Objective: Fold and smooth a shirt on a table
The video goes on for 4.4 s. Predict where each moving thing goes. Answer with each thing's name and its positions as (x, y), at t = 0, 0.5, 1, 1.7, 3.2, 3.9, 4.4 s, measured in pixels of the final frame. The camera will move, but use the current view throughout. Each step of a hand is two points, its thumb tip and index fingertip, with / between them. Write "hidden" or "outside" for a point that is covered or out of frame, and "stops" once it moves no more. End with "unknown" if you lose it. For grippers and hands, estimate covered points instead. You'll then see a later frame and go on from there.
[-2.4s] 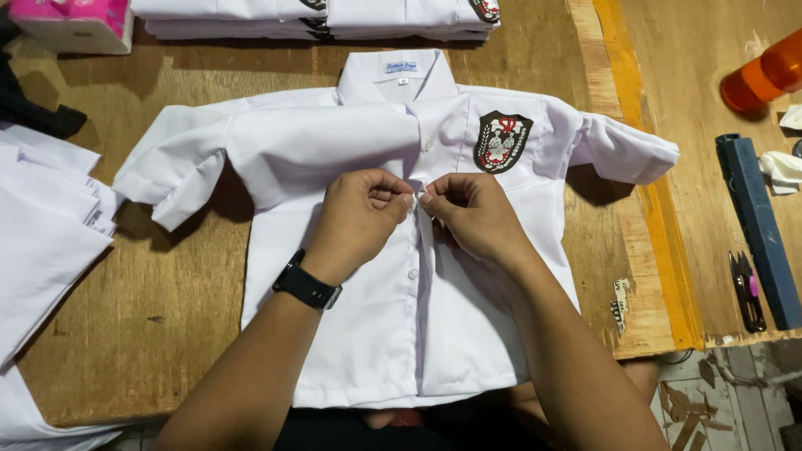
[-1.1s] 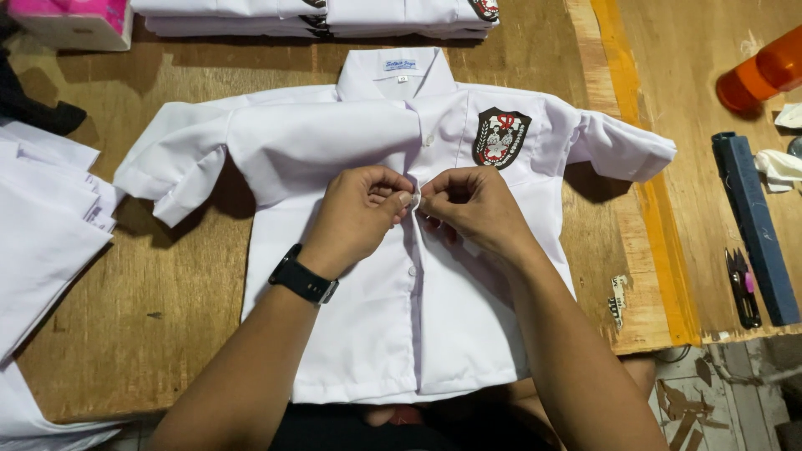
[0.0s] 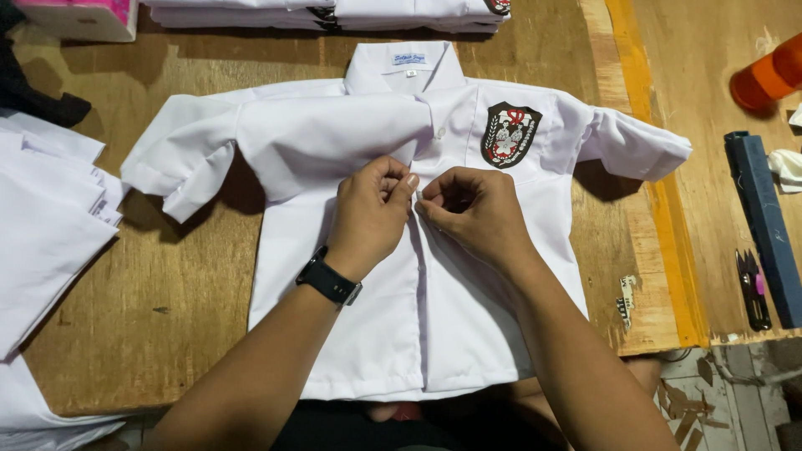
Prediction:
white short-sleeved shirt with pocket badge: (417, 225) (418, 226) (419, 226) (420, 225) (417, 250) (423, 258) (425, 257)
left hand: (410, 176)/(413, 183) (411, 178)/(411, 188) (410, 180)/(410, 173) (416, 188)/(403, 162) (402, 306)/(411, 286) (418, 295)/(418, 293) (422, 299)/(423, 292)
right hand: (420, 210)/(425, 199) (417, 209)/(424, 201) (415, 216)/(425, 206) (423, 207)/(427, 207) (423, 290)/(437, 291) (441, 305)/(439, 307) (431, 308)/(435, 308)

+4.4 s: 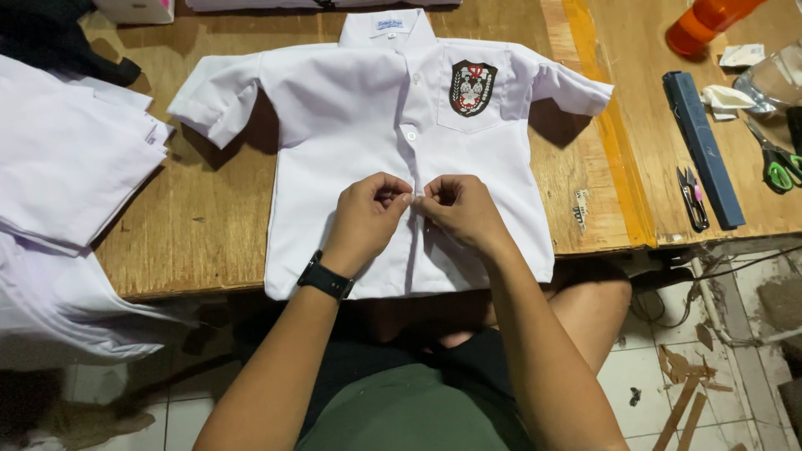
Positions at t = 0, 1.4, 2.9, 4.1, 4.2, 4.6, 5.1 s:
right hand: (415, 206)/(419, 209) (419, 198)/(418, 204) (402, 205)/(413, 206) (406, 213)/(407, 212) stops

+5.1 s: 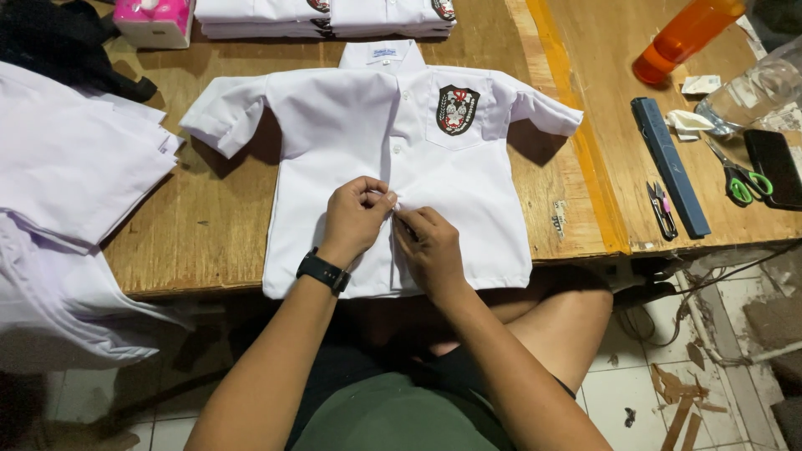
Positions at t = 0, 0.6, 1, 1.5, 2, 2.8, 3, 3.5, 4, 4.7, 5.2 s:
white short-sleeved shirt with pocket badge: (395, 175) (394, 176) (395, 176) (394, 176) (394, 175) (396, 176) (397, 175) (396, 175) (395, 175) (398, 193) (395, 183)
left hand: (394, 198)/(391, 194) (394, 197)/(392, 194) (393, 198)/(392, 195) (393, 197)/(392, 194) (391, 199)/(388, 185) (395, 212)/(374, 183) (395, 212)/(372, 186) (393, 207)/(376, 185) (390, 206)/(381, 188) (371, 323)/(389, 301) (406, 215)/(390, 136)
right hand: (395, 222)/(391, 215) (399, 210)/(397, 211) (400, 215)/(399, 213) (399, 217)/(399, 214) (399, 218)/(401, 214) (402, 207)/(399, 210) (404, 207)/(400, 212) (403, 206)/(400, 211) (398, 214)/(400, 215) (438, 316)/(417, 288) (419, 199)/(425, 163)

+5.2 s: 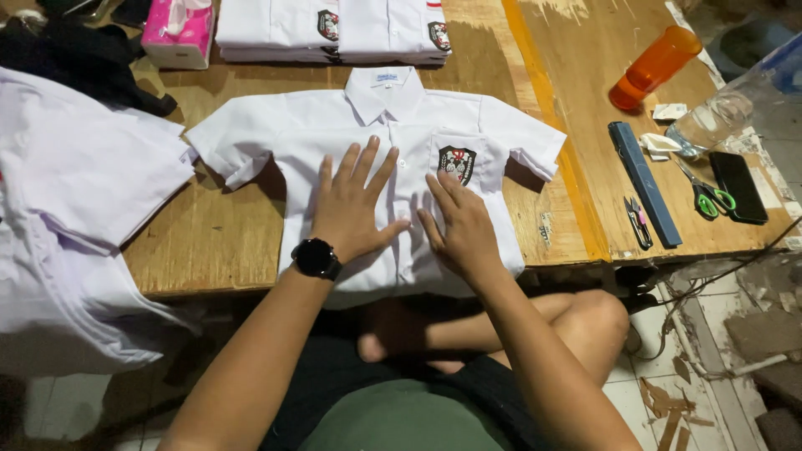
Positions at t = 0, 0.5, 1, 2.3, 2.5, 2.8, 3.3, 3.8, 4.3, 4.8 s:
white short-sleeved shirt with pocket badge: (399, 194) (390, 191) (386, 199) (396, 198) (398, 190) (396, 186) (394, 173) (392, 178) stops
left hand: (408, 223)/(395, 151) (405, 234)/(374, 175) (402, 234)/(371, 177) (408, 231)/(380, 174) (410, 227)/(380, 172) (360, 117)/(352, 104) (319, 62)/(308, 18) (374, 156)/(363, 115) (385, 154)/(370, 122) (307, 113)/(270, 62)
right hand: (420, 209)/(427, 176) (399, 221)/(420, 181) (399, 222)/(417, 180) unknown

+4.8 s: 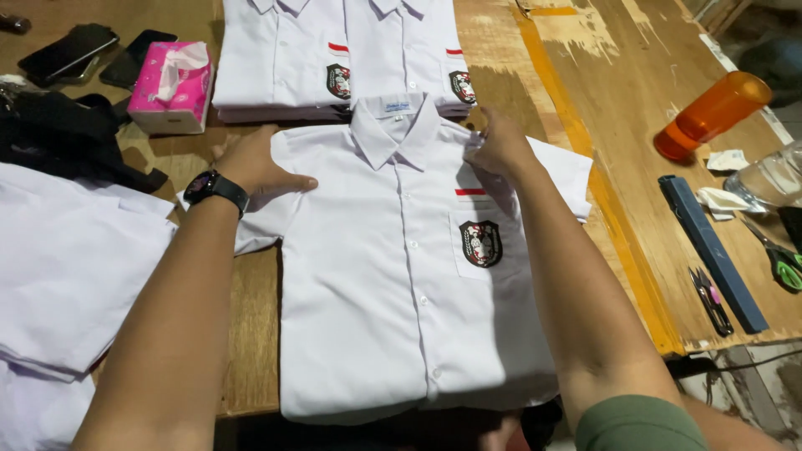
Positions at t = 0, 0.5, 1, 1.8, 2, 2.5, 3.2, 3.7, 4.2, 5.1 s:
white short-sleeved shirt with pocket badge: (412, 259) (407, 268) (406, 270) (407, 250) (406, 250) (398, 253) (364, 248) (394, 277) (391, 320) (376, 222)
left hand: (313, 188)/(271, 130) (288, 170)/(245, 116) (305, 247)/(275, 223) (488, 175)/(508, 169) (487, 202)/(521, 209) (443, 147)/(454, 144) (421, 185)/(469, 185) (354, 188)/(345, 167) (323, 278)/(309, 238) (267, 282)/(209, 245)
right hand: (471, 156)/(483, 110) (484, 143)/(490, 90) (439, 260)/(443, 242) (524, 294)/(556, 301) (524, 321)/(552, 314) (481, 375)/(475, 298) (438, 360)/(471, 361) (539, 283)/(538, 269) (553, 290)/(555, 262) (587, 264)/(580, 228)

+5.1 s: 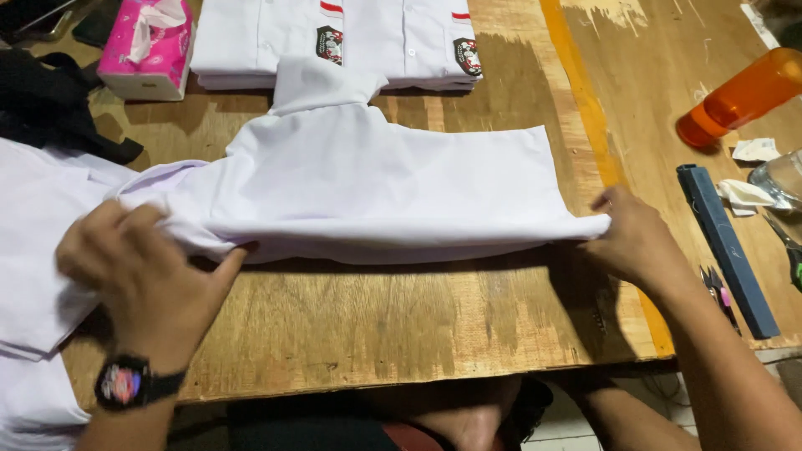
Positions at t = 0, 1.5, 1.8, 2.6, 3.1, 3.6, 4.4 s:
white short-sleeved shirt with pocket badge: (363, 200) (348, 266) (361, 303) (379, 224) (382, 225) (399, 208) (397, 225)
left hand: (245, 259)/(178, 219) (140, 314)/(55, 274) (217, 329)/(152, 250) (141, 46)/(105, 49) (339, 304)/(324, 224) (390, 381)/(370, 334) (386, 392)/(386, 312)
right hand: (588, 255)/(584, 216) (614, 261)/(629, 254) (568, 273)/(598, 243) (669, 84)/(667, 101) (571, 234)/(597, 219) (599, 312)/(628, 267) (578, 355)/(558, 305)

